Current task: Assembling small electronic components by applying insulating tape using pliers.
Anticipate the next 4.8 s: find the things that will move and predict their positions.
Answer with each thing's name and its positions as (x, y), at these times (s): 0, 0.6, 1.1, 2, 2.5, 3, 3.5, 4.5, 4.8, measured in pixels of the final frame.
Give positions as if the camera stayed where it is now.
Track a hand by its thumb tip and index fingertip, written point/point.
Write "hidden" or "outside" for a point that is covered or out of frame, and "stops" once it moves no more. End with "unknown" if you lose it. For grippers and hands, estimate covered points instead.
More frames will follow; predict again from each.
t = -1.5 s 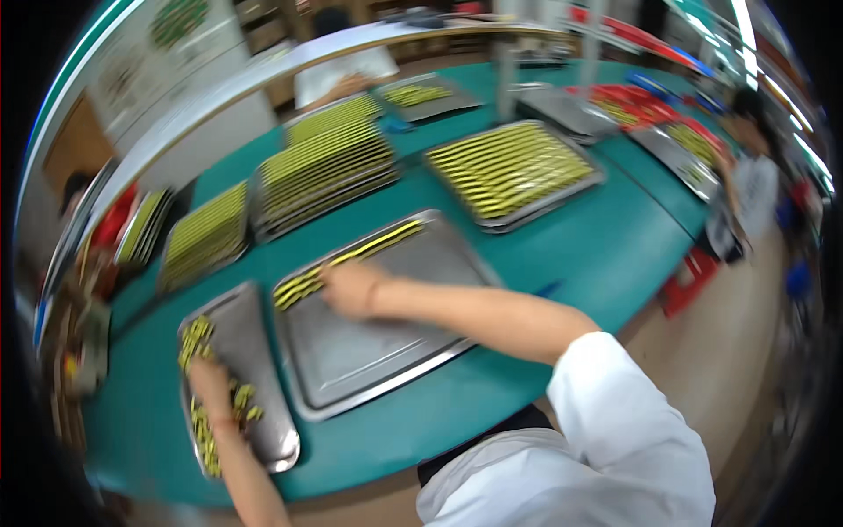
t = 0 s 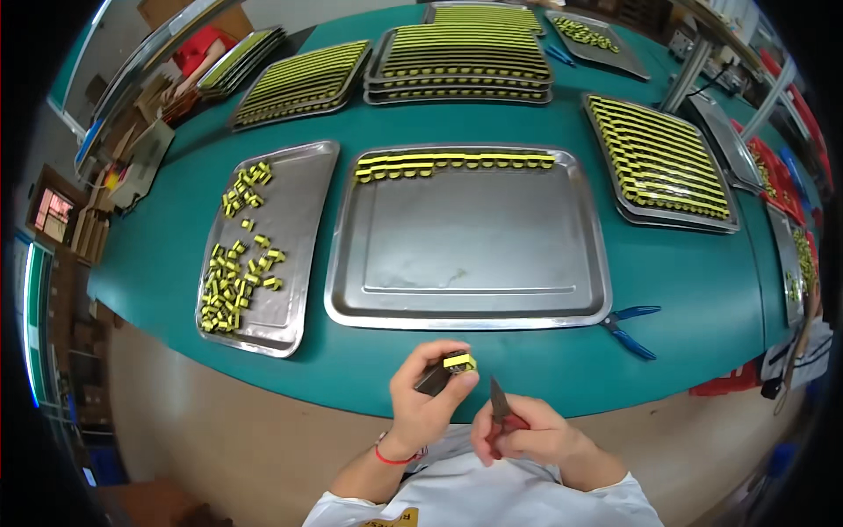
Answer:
red-handled needle-nose pliers: (502, 414) (493, 426) (494, 419) (496, 419) (497, 421) (497, 423) (523, 404) (535, 388) (549, 388)
small dark square plate: (433, 378) (439, 383) (442, 390) (439, 388) (439, 392) (438, 398) (457, 395) (473, 386) (478, 383)
yellow-taped small transformer: (458, 362) (473, 365) (470, 371) (472, 367) (472, 370) (473, 375) (486, 381) (498, 382) (509, 386)
left hand: (473, 373)/(464, 346) (480, 378)/(473, 351) (462, 377)/(476, 354) (473, 372)/(474, 355) (471, 377)/(471, 358) (468, 376)/(474, 359) (498, 387)/(496, 376) (467, 364)/(521, 349) (467, 358)/(527, 347)
right hand: (503, 445)/(476, 429) (516, 466)/(478, 451) (507, 447)/(482, 438) (516, 455)/(478, 444) (518, 453)/(483, 445) (516, 453)/(488, 446) (493, 395)/(504, 377) (495, 401)/(501, 371) (507, 404)/(513, 374)

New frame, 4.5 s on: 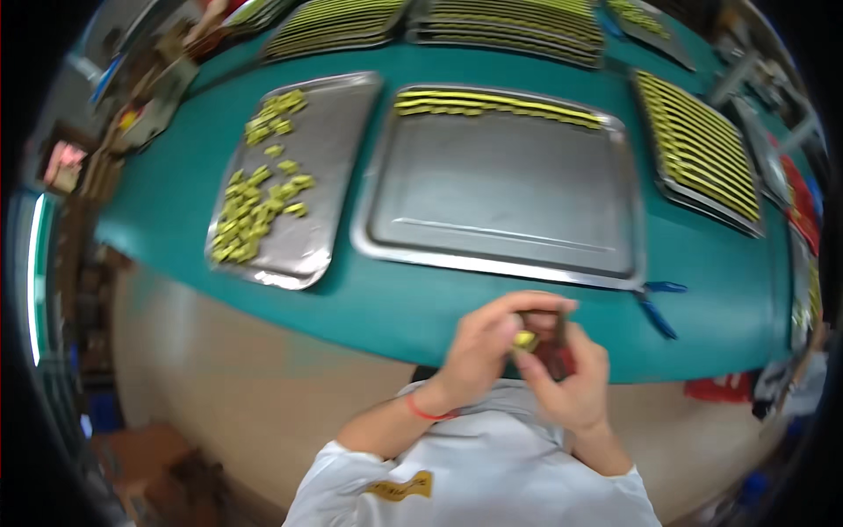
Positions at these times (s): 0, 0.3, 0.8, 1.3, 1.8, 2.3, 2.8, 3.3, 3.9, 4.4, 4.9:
red-handled needle-nose pliers: (561, 349) (575, 351) (564, 355) (557, 361) (605, 332) (572, 345) (572, 342) (557, 348) (509, 130) (482, 103) (575, 264)
small dark square plate: (502, 340) (508, 338) (503, 338) (514, 335) (496, 323) (487, 315) (529, 356) hidden hidden hidden hidden
yellow-taped small transformer: (524, 340) (532, 345) (521, 345) (521, 342) (508, 334) (496, 326) hidden hidden (501, 143) (486, 114) (488, 114)
left hand: (503, 314)/(553, 306) (502, 307)/(558, 304) (463, 301)/(558, 313) (488, 311)/(563, 310) (510, 286)/(539, 269) (520, 318)/(526, 279) (550, 362)/(574, 294) (534, 333)/(558, 292) (277, 141)/(284, 128) (289, 142)/(290, 126) (330, 147)/(329, 126)
right hand: (519, 360)/(528, 328) (531, 365)/(540, 333) (521, 367)/(533, 331) (517, 362)/(533, 341) (571, 334)/(572, 303) (532, 354)/(538, 320) (530, 359)/(534, 329) (515, 352)/(529, 342) (505, 148)/(516, 140) (483, 118)/(494, 107) (535, 307)/(528, 280)

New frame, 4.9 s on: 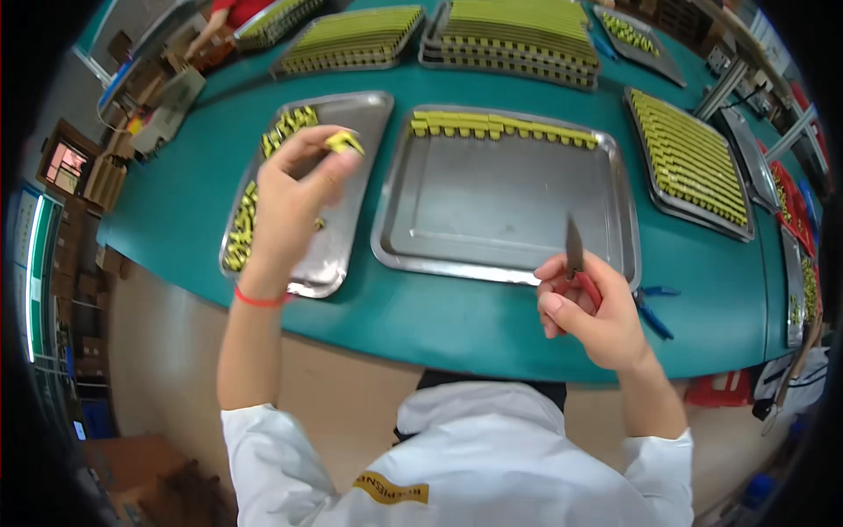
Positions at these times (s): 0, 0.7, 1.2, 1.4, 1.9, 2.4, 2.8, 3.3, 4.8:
red-handled needle-nose pliers: (576, 267) (586, 346) (526, 390) (529, 386) (527, 385) (528, 390) (529, 393) (526, 392) (564, 368)
small dark square plate: hidden (480, 359) (479, 362) (481, 361) (484, 359) (478, 357) (482, 365) (480, 357) (510, 339)
yellow-taped small transformer: (344, 142) (511, 335) (507, 337) (509, 340) (512, 336) (509, 337) (517, 347) (516, 342) (521, 358)
left hand: (352, 163)/(350, 143) (523, 349)/(525, 309) (507, 339)/(520, 310) (509, 341)/(519, 315) (510, 342)/(520, 317) (517, 340)/(512, 317) (522, 352)/(524, 327) (522, 348)/(522, 325) (464, 324)/(549, 304)
right hand: (542, 308)/(534, 285) (557, 372)/(552, 341) (544, 422)/(507, 402) (545, 417)/(516, 401) (540, 418)/(513, 402) (542, 423)/(509, 408) (542, 426)/(513, 412) (544, 428)/(507, 412) (516, 378)/(529, 343)

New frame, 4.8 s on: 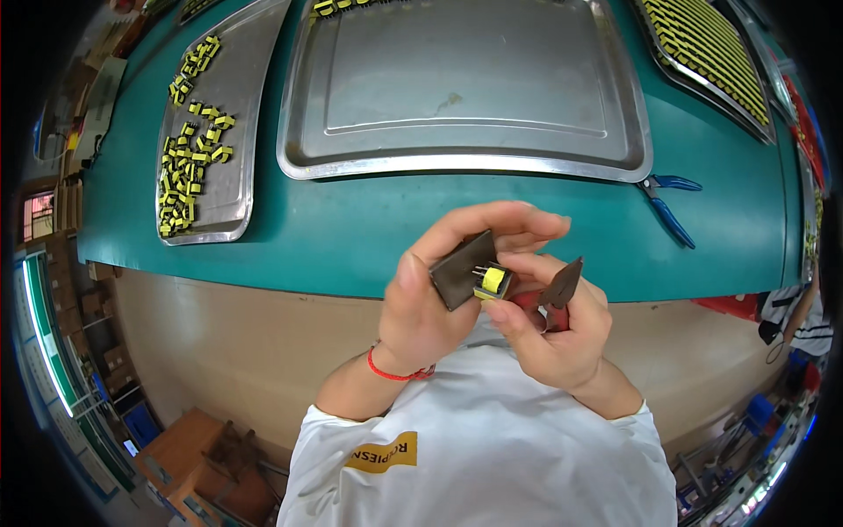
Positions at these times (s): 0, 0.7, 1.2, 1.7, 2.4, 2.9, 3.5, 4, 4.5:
red-handled needle-nose pliers: (556, 298) (540, 307) (592, 285) (528, 293) (638, 275) (570, 287) (546, 283) (642, 210) outside
small dark square plate: (461, 269) (484, 267) (472, 259) (472, 271) (470, 256) (484, 296) hidden hidden hidden
yellow-taped small transformer: (493, 282) (494, 282) (488, 272) (482, 263) (492, 275) (498, 283) (490, 277) (564, 194) (484, 5)
left hand: (377, 256)/(525, 206) (429, 238)/(542, 217) (495, 231)/(510, 186) (467, 199)/(523, 203) (499, 226)/(515, 197) (527, 291)/(529, 191) (513, 282)/(530, 192) (275, 114)/(299, 83) (221, 108)/(221, 103)
right hand: (488, 312)/(503, 261) (489, 305)/(503, 267) (533, 279)/(541, 246) (515, 272)/(500, 246) (564, 270)/(578, 230) (501, 311)/(507, 260) (499, 289)/(501, 262) (573, 210)/(583, 155) (482, 15)/(500, 12)

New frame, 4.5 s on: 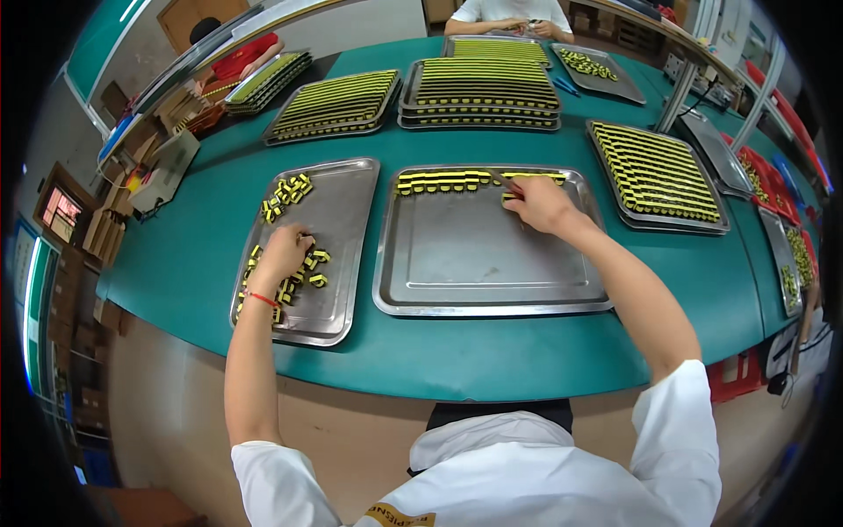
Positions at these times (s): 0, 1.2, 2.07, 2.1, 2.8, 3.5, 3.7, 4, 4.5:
red-handled needle-nose pliers: (510, 186) (546, 393) (538, 400) (539, 397) (527, 402) (525, 403) (532, 402) (527, 410) (530, 400)
small dark square plate: hidden (475, 360) (494, 359) (495, 358) (483, 379) stops
yellow-taped small transformer: (508, 198) (486, 184) stops
left hand: (309, 240)/(307, 235) (517, 360)/(501, 334) (506, 361)/(526, 334) (509, 363)/(522, 332) (506, 368)/(514, 344) (506, 365)/(514, 342) (502, 371)/(515, 344) (508, 361)/(513, 338) (511, 366)/(516, 345)
right hand: (507, 205)/(518, 201) (555, 426)/(533, 410) (549, 430)/(530, 422) (550, 428)/(531, 420) (539, 426)/(518, 424) (539, 434)/(510, 424) (544, 430)/(521, 423) (541, 435)/(514, 428) (546, 426)/(524, 422)

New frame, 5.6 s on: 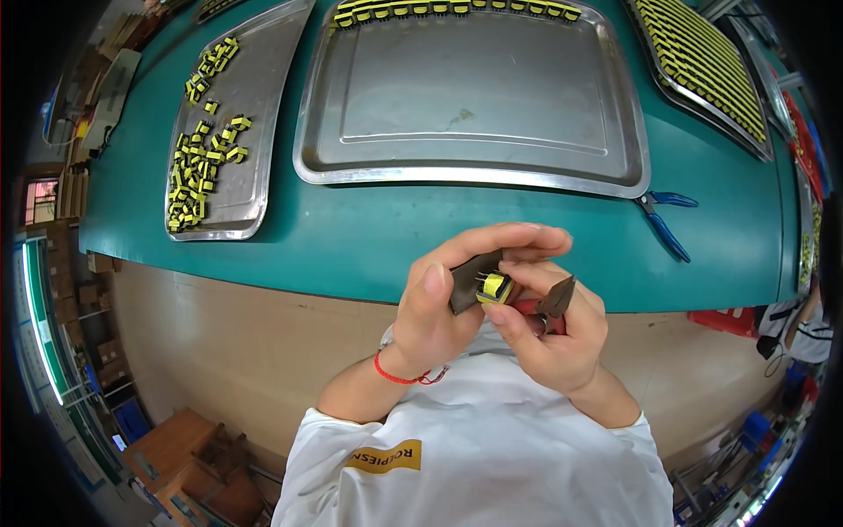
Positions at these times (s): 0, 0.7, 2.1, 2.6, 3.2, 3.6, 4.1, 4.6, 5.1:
red-handled needle-nose pliers: (549, 310) (580, 280) (548, 275) (550, 36) outside outside (506, 318) (516, 330) (519, 316)
small dark square plate: (472, 279) (476, 271) hidden hidden hidden (405, 266) (422, 259) (442, 257) (440, 294)
yellow-taped small transformer: (494, 287) (484, 258) hidden (524, 46) (482, 13) (481, 4) stops
yellow-taped small transformer: hidden hidden hidden hidden (281, 218) (421, 220) (467, 240) (485, 244) (494, 253)
left hand: (410, 264)/(537, 228) (473, 223)/(515, 192) (505, 270)/(537, 225) (224, 105)/(214, 105) (262, 226)/(278, 189) (391, 216)/(437, 191) (461, 267)/(474, 204) (484, 275)/(493, 215) (491, 269)/(496, 222)
right hand: (491, 310)/(506, 266) (522, 292)/(542, 231) (495, 287)/(506, 253) (526, 62)/(535, 46) (482, 20)/(499, 9) (514, 17)/(517, 4) (524, 369)/(481, 350) (536, 377)/(489, 362) (533, 361)/(506, 347)

